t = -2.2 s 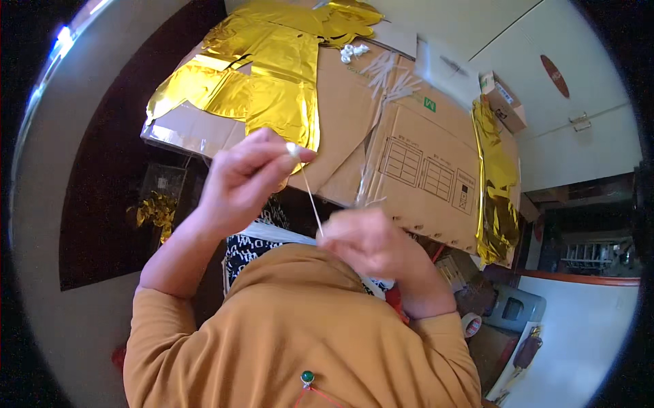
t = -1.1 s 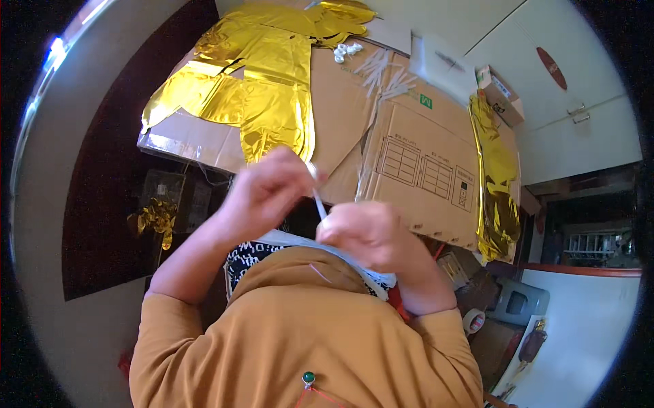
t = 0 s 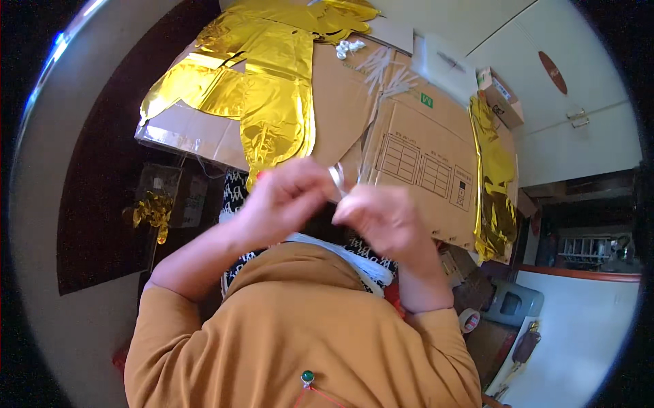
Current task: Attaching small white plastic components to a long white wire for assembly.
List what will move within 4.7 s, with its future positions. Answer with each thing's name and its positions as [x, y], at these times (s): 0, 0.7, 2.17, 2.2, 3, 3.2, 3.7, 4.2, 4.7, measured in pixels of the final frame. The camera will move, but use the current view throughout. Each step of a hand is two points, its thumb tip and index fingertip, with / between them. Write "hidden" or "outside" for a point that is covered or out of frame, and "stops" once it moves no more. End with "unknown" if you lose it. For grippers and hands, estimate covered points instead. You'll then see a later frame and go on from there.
white ribbon wound into a coil: [337, 178] [336, 190] [322, 191] [321, 190] [325, 237] [330, 253] [325, 243] [319, 233] [313, 210]
left hand: [327, 191]/[340, 190] [330, 196]/[350, 190] [315, 199]/[326, 201] [315, 197]/[328, 198] [321, 252]/[322, 247] [323, 257]/[322, 260] [319, 270]/[322, 275] [312, 244]/[323, 242] [310, 222]/[317, 222]
right hand: [344, 210]/[347, 211] [342, 186]/[343, 196] [330, 214]/[330, 204] [328, 214]/[329, 204] [332, 249]/[335, 231] [337, 260]/[341, 246] [327, 278]/[331, 265] [320, 250]/[325, 232] [324, 227]/[324, 208]

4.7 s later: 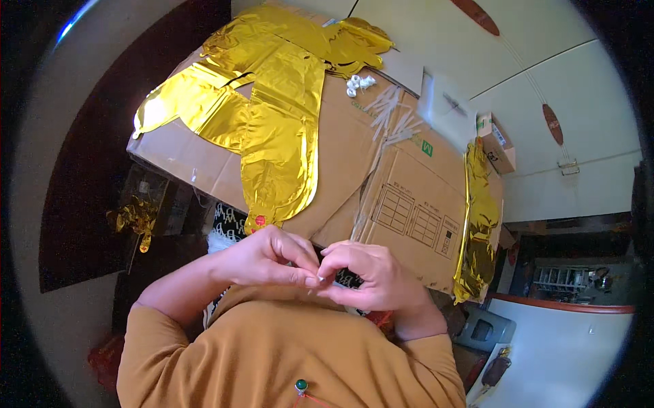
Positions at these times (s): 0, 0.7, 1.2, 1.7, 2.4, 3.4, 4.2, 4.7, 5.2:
white ribbon wound into a coil: [320, 277] [353, 102] [358, 90] stops
white ribbon wound into a coil: hidden hidden hidden hidden [277, 259] [278, 251] [309, 296] [318, 280] [319, 343]
left hand: [313, 283]/[319, 282] [276, 202]/[286, 191] [252, 257]/[259, 254] [273, 260]/[271, 255] [266, 254]/[264, 253] [272, 246]/[273, 243] [301, 294]/[302, 291] [307, 292]/[315, 286] [299, 338]/[306, 338]
right hand: [326, 288]/[329, 273] [354, 100]/[359, 104] [367, 129]/[366, 125] [299, 265]/[301, 263] [285, 267]/[285, 262] [284, 251]/[285, 247] [315, 298]/[291, 290] [313, 342]/[317, 341] [340, 296]/[339, 297]

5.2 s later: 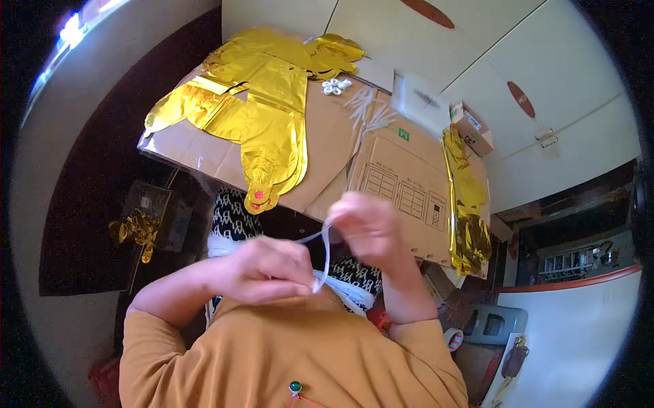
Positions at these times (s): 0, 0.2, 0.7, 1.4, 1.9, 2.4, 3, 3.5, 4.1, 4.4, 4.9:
white ribbon wound into a coil: [318, 284] [321, 235] [336, 258] [315, 165] [326, 164] [330, 176] [336, 163] [344, 155] [351, 182] [352, 188] [352, 168]
left hand: [298, 278]/[305, 276] [299, 241]/[302, 238] [316, 256]/[329, 252] [308, 190]/[317, 186] [322, 202]/[326, 206] [327, 204]/[334, 205] [329, 186]/[337, 187] [338, 185]/[347, 187] [335, 196]/[343, 196] [338, 206]/[345, 207] [339, 181]/[348, 183]
right hand: [334, 229]/[334, 236] [334, 254]/[333, 253] [340, 202]/[340, 202] [328, 224]/[328, 223] [340, 224]/[341, 222] [338, 220]/[339, 218] [350, 211]/[345, 210] [348, 210]/[348, 210] [351, 221]/[351, 224] [352, 208]/[353, 212] [351, 202]/[352, 206]

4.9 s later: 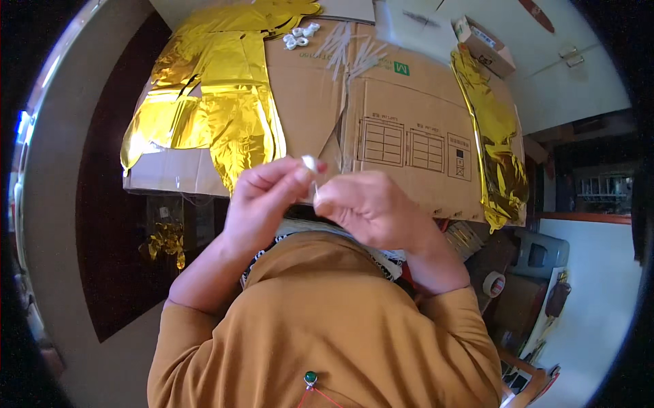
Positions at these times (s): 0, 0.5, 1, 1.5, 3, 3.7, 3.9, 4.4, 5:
white ribbon wound into a coil: [310, 164] [319, 166] [327, 183] [301, 152] [280, 135] [309, 31] [302, 30] stops
left hand: [306, 177]/[321, 172] [311, 180]/[325, 167] [333, 198]/[336, 195] [297, 165]/[313, 159] [279, 138]/[288, 140] [258, 148]/[265, 141] [261, 166]/[272, 162] [304, 227]/[299, 224] [296, 227]/[296, 225]
right hand: [327, 201]/[331, 203] [329, 185]/[344, 183] [338, 183]/[346, 178] [320, 163]/[317, 156] [293, 141]/[299, 130] [312, 30]/[320, 34] [321, 63]/[324, 66] [326, 232]/[328, 227] [322, 223]/[325, 221]

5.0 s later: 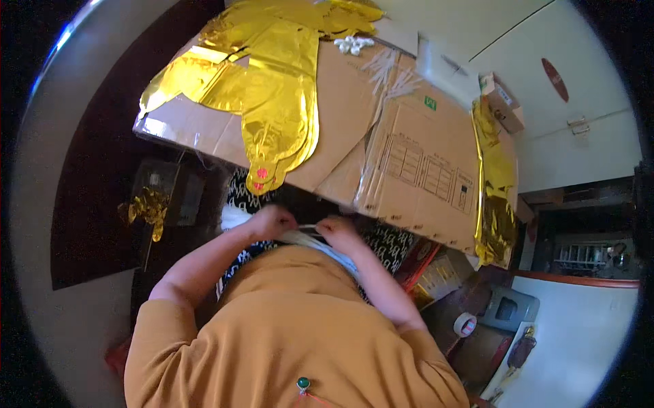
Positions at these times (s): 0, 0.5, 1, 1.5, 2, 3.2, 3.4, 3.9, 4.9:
white ribbon wound into a coil: [307, 227] [304, 226] [299, 222] [310, 239] [323, 228] [316, 216] [314, 212] [286, 169] [334, 198]
left hand: [292, 225]/[292, 224] [285, 222]/[285, 221] [287, 210]/[286, 210] [300, 246]/[301, 239] [315, 236]/[314, 229] [306, 221]/[304, 216] [295, 203]/[295, 201] [281, 147]/[291, 145] [322, 203]/[324, 201]
right hand: [318, 228]/[320, 228] [320, 232]/[322, 230] [316, 233]/[317, 229] [312, 241]/[314, 240] [327, 228]/[330, 228] [332, 212]/[320, 195] [328, 202]/[296, 199] [296, 236]/[299, 231] [344, 218]/[346, 215]

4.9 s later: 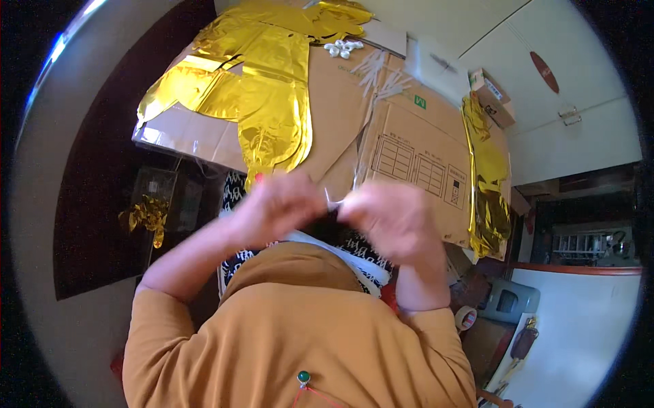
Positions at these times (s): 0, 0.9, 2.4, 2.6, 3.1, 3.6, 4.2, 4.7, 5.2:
white ribbon wound into a coil: [329, 199] [316, 196] [320, 150] [332, 199] [343, 207] [343, 203] [340, 191] [325, 160] [337, 183]
left hand: [318, 204]/[320, 203] [318, 209]/[328, 211] [318, 172]/[329, 176] [327, 197]/[336, 200] [330, 203]/[344, 202] [327, 193]/[341, 194] [328, 191]/[340, 189] [316, 165]/[336, 159] [326, 205]/[339, 192]
right hand: [339, 217]/[341, 215] [342, 202]/[342, 207] [331, 222]/[334, 220] [339, 198]/[340, 195] [344, 177]/[345, 177] [340, 183]/[342, 188] [339, 163]/[342, 162] [329, 174]/[334, 175] [341, 190]/[359, 182]

